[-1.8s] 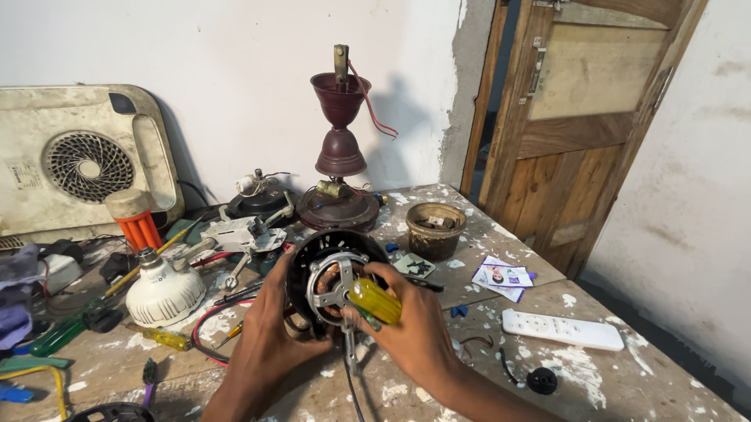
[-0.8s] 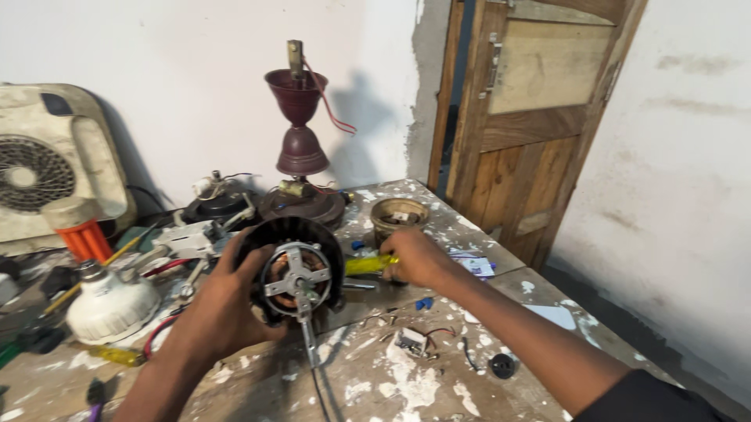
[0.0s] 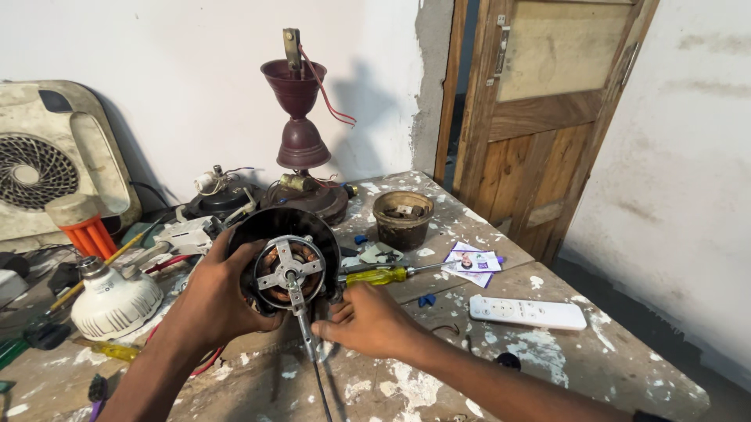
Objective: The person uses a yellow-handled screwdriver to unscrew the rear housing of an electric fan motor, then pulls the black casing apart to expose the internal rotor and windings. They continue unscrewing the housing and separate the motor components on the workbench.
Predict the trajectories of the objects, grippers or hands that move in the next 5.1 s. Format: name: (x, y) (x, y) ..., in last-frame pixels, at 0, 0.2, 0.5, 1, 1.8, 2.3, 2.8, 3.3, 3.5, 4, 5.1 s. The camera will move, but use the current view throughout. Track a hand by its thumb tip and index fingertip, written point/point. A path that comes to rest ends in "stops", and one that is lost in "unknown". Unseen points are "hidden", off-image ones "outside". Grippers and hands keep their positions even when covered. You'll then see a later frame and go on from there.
fan motor in black housing: (285, 260) (288, 261) (294, 270) (304, 273) (310, 278) (306, 277) (302, 280) (312, 262) (298, 262) (283, 253) (283, 266)
left hand: (277, 319)/(267, 238) (284, 318)/(268, 235) (293, 327)/(273, 244) (306, 332)/(282, 246) (306, 316)/(317, 246) (283, 234)/(302, 219) (264, 246)/(276, 218) (237, 251)/(302, 269) (225, 233)/(293, 232) (210, 221)/(266, 216) (219, 207)/(264, 215)
right hand: (318, 330)/(335, 325) (301, 323)/(314, 327) (310, 310)/(291, 299) (306, 300)/(300, 307) (321, 293)/(317, 313) (310, 303)/(311, 313) (306, 307)/(312, 322) (335, 291)/(337, 301) (353, 346)/(345, 314) (336, 387)/(333, 312) (325, 330)/(334, 310)

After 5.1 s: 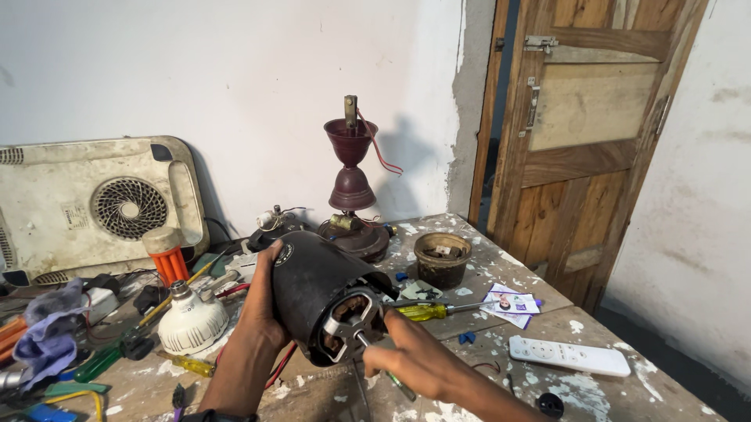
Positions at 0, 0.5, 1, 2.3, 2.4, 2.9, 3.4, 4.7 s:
fan motor in black housing: (329, 298) (324, 299) (326, 300) (331, 276) (331, 280) (334, 279) (336, 283) (333, 312)
left hand: (278, 241)/(312, 249) (280, 244)/(300, 257) (279, 243)/(300, 256) (311, 251)/(282, 236) (309, 254)/(281, 237) (298, 236)/(283, 243) (297, 237)/(286, 247) (360, 372)/(318, 271)
right hand: (367, 360)/(374, 343) (365, 332)/(383, 332) (358, 354)/(358, 344) (389, 337)/(385, 334) (386, 340)/(382, 335) (382, 332)/(388, 325) (375, 339)/(373, 326) (371, 353)/(359, 336)

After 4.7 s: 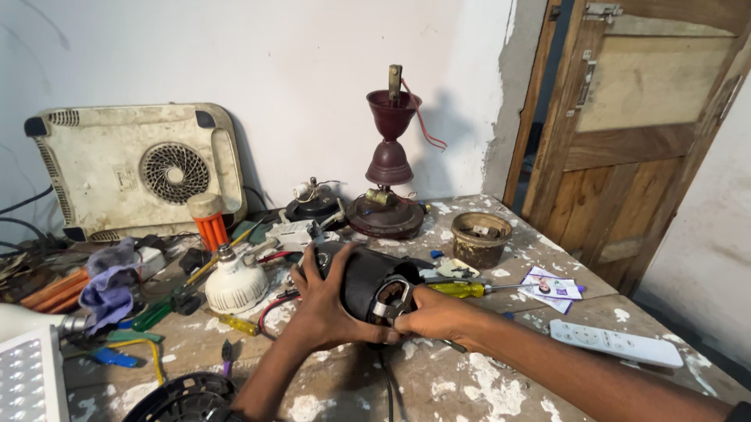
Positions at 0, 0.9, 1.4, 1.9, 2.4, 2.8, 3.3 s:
left hand: (389, 343)/(351, 244) (337, 300)/(318, 260) (323, 281)/(317, 261) (323, 269)/(329, 236) (324, 274)/(333, 235) (318, 265)/(326, 235) (319, 265)/(327, 234)
right hand: (399, 327)/(387, 310) (377, 316)/(396, 287) (372, 308)/(394, 280) (359, 313)/(376, 292) (359, 322)/(373, 303) (383, 325)/(390, 274) (339, 316)/(364, 253)

